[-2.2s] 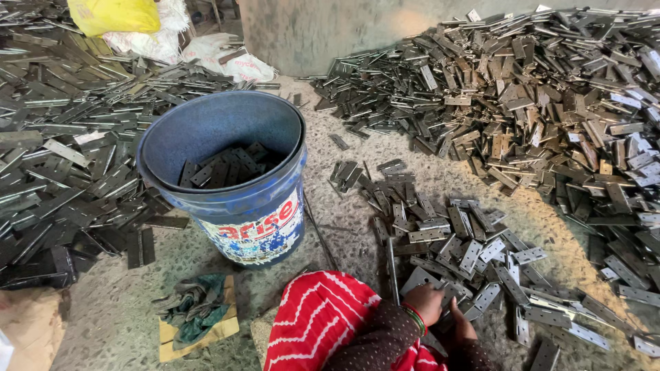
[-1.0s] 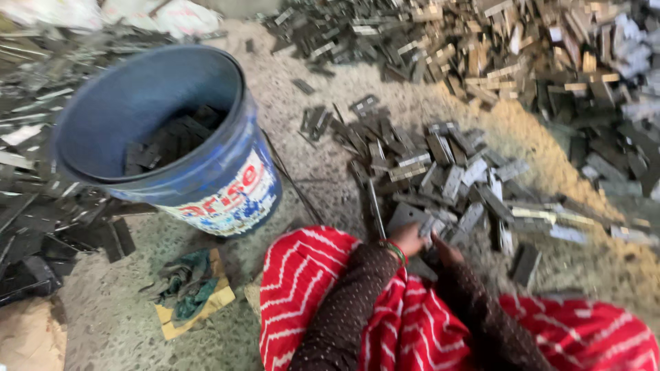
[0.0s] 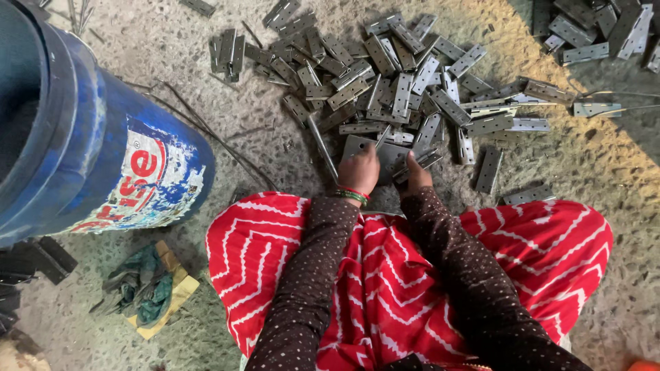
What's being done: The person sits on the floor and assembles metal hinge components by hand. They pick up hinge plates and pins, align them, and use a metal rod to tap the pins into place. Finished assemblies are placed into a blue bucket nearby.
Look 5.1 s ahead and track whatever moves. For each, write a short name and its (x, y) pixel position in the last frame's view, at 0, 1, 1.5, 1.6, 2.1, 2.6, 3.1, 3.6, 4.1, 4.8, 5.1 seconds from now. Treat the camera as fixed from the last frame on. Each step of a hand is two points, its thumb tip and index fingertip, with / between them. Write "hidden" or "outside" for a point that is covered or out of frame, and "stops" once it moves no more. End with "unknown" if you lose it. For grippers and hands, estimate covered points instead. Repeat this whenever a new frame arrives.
stack of metal hinges: (416, 165) (405, 153) (401, 152) (412, 162) (414, 167) (410, 157) (402, 151) (397, 158) (399, 155) (402, 149) (427, 146)
left hand: (376, 153)/(371, 144) (383, 154)/(379, 158) (377, 142)/(373, 137) (372, 136)/(368, 126) (369, 135)/(373, 130) (367, 147)/(371, 135) (387, 166)/(384, 146) (372, 154)/(371, 145) (376, 154)/(372, 154) (380, 124)/(372, 119) (377, 122)/(376, 107)
right hand: (412, 150)/(404, 154) (407, 152)/(410, 148) (426, 147)/(404, 144) (417, 146)/(404, 148) (424, 156)/(417, 157) (410, 147)/(400, 146) (391, 146)/(381, 148) (394, 161)/(394, 156) (395, 156)/(394, 155) (418, 142)/(402, 141) (426, 145)/(415, 144)

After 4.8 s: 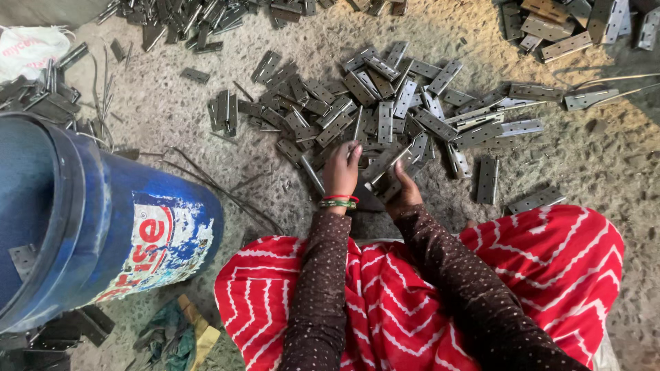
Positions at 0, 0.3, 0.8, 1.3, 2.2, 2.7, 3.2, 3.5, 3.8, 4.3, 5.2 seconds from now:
stack of metal hinges: (387, 170) (414, 162) (411, 163) (424, 162) (429, 164) (418, 170) (414, 169) (405, 171) (397, 172) (388, 169) (382, 169)
left hand: (360, 150)/(354, 146) (365, 145)/(362, 131) (357, 141)/(355, 137) (395, 132)/(386, 115) (358, 189)/(359, 172) (355, 191)/(356, 183) (347, 193)/(351, 176) (350, 187)/(347, 174) (378, 191)/(371, 173) (378, 190)/(366, 171) (355, 186)/(361, 169)
right hand: (401, 161)/(387, 162) (411, 161)/(401, 162) (424, 151)/(403, 151) (422, 160)/(416, 164) (425, 157)/(414, 161) (417, 162)/(409, 165) (413, 165)/(404, 164) (399, 166)/(391, 166) (386, 171)/(379, 172) stops

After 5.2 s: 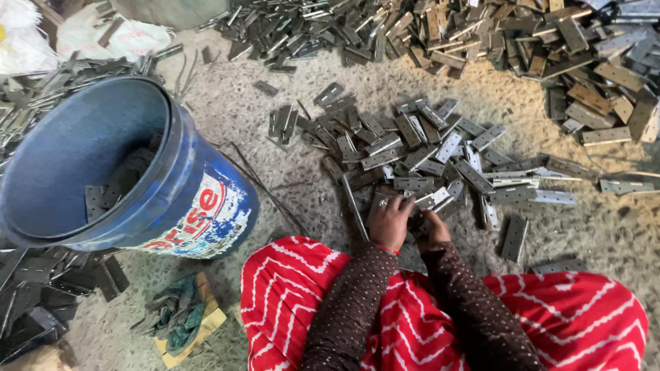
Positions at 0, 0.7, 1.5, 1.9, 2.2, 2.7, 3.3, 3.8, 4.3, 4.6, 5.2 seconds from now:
stack of metal hinges: (428, 204) (417, 207) (456, 212) (463, 213) (465, 211) (455, 217) (445, 225) (446, 228) (447, 229) (448, 224) (439, 225)
left hand: (403, 211)/(412, 197) (396, 200)/(393, 202) (419, 180)/(415, 173) (425, 170)/(427, 162) (414, 184)/(420, 163) (400, 211)/(400, 202) (394, 212)/(394, 206) (436, 228)/(429, 227) (444, 239)/(431, 232) (443, 235)/(435, 226) (423, 230)/(420, 221)
right hand: (424, 210)/(418, 209) (421, 215)/(420, 206) (463, 210)/(455, 208) (469, 209)/(462, 208) (473, 206)/(467, 204) (462, 204)/(455, 206) (444, 218)/(445, 209) (448, 212)/(428, 225) (451, 218)/(432, 230) (444, 215)/(430, 223) (463, 216)/(435, 211)

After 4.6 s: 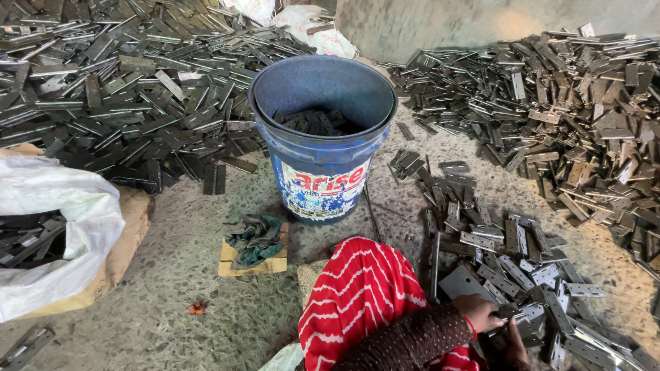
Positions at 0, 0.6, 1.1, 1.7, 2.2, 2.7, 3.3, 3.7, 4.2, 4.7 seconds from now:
metal rod: (435, 266) (435, 266) (435, 266) (438, 240) (433, 241) (500, 226) (540, 255) (543, 275) (517, 286) (521, 282)
stack of metal hinges: (513, 319) (511, 315) (510, 303) (483, 288) (482, 290) (478, 287) (477, 288) (470, 285) stops
left hand: (504, 325)/(495, 314) (496, 308)/(497, 300) (476, 275)/(476, 265) (436, 260)/(432, 257) (434, 269)/(425, 263) (478, 259)/(483, 238) (508, 284)/(518, 265) (508, 299)/(521, 287) (487, 304)/(505, 288) (496, 301)/(513, 284)
right hand: (516, 310)/(493, 308) (542, 322)/(507, 301) (519, 302)/(514, 299) (477, 285)/(497, 279) (475, 288)/(493, 283) (474, 288)/(492, 281) (472, 288)/(489, 281) (472, 288)/(489, 280) (475, 288)/(486, 282) (469, 287)/(489, 280)

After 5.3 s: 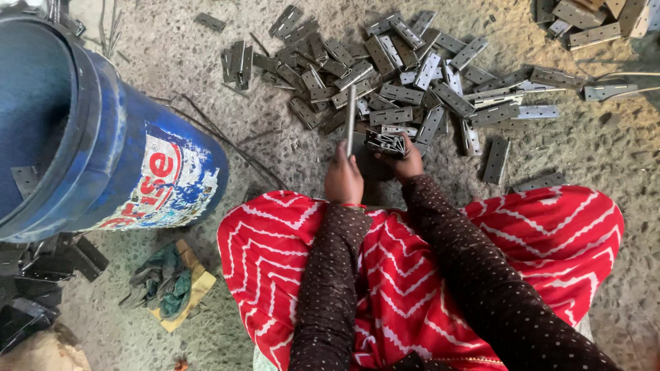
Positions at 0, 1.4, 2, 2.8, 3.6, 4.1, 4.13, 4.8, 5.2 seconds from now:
metal rod: (351, 122) (303, 163) stops
stack of metal hinges: (386, 143) outside hidden hidden hidden hidden hidden hidden hidden
stack of metal hinges: hidden hidden hidden (455, 99) (410, 145) (435, 109) (441, 109) (444, 115) (441, 118)
left hand: (352, 159)/(345, 144) (350, 167)/(334, 160) (365, 149)/(359, 136) (356, 111)/(352, 101) (400, 149)/(396, 142) (390, 115)/(391, 106) (389, 117)/(392, 107) (375, 151)/(385, 135) (376, 148)/(379, 128)
right hand: (377, 157)/(386, 139) (186, 121)/(183, 121) (484, 108)/(479, 109) (459, 103)/(455, 105) (410, 133)/(405, 136) (451, 113)/(444, 108) (456, 113)/(450, 108) (464, 111)/(457, 108) (458, 113)/(449, 111)

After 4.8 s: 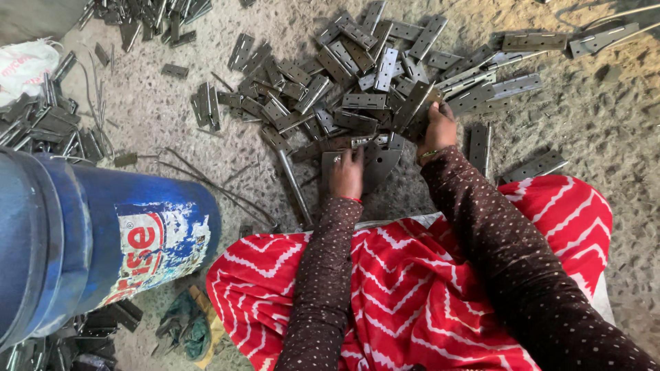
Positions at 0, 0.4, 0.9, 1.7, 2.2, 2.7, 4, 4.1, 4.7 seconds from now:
stack of metal hinges: (416, 109) (413, 115) (415, 118) (379, 138) (378, 142) (377, 139) (396, 131) (412, 121) (416, 122)
left hand: (352, 166)/(359, 146) (354, 161)/(351, 141) (348, 165)/(346, 148) (377, 165)/(360, 146) (369, 169)/(357, 146) (373, 163)/(358, 142) (355, 119)/(353, 107) (358, 110)/(361, 94) (348, 125)/(354, 104)
right hand: (436, 101)/(429, 97) (430, 105)/(421, 103) (410, 107)/(418, 102) (378, 140)/(383, 128) (373, 145)/(381, 129) (374, 143)/(386, 124) (396, 119)/(398, 115) (412, 112)/(420, 108) (423, 107)/(434, 106)

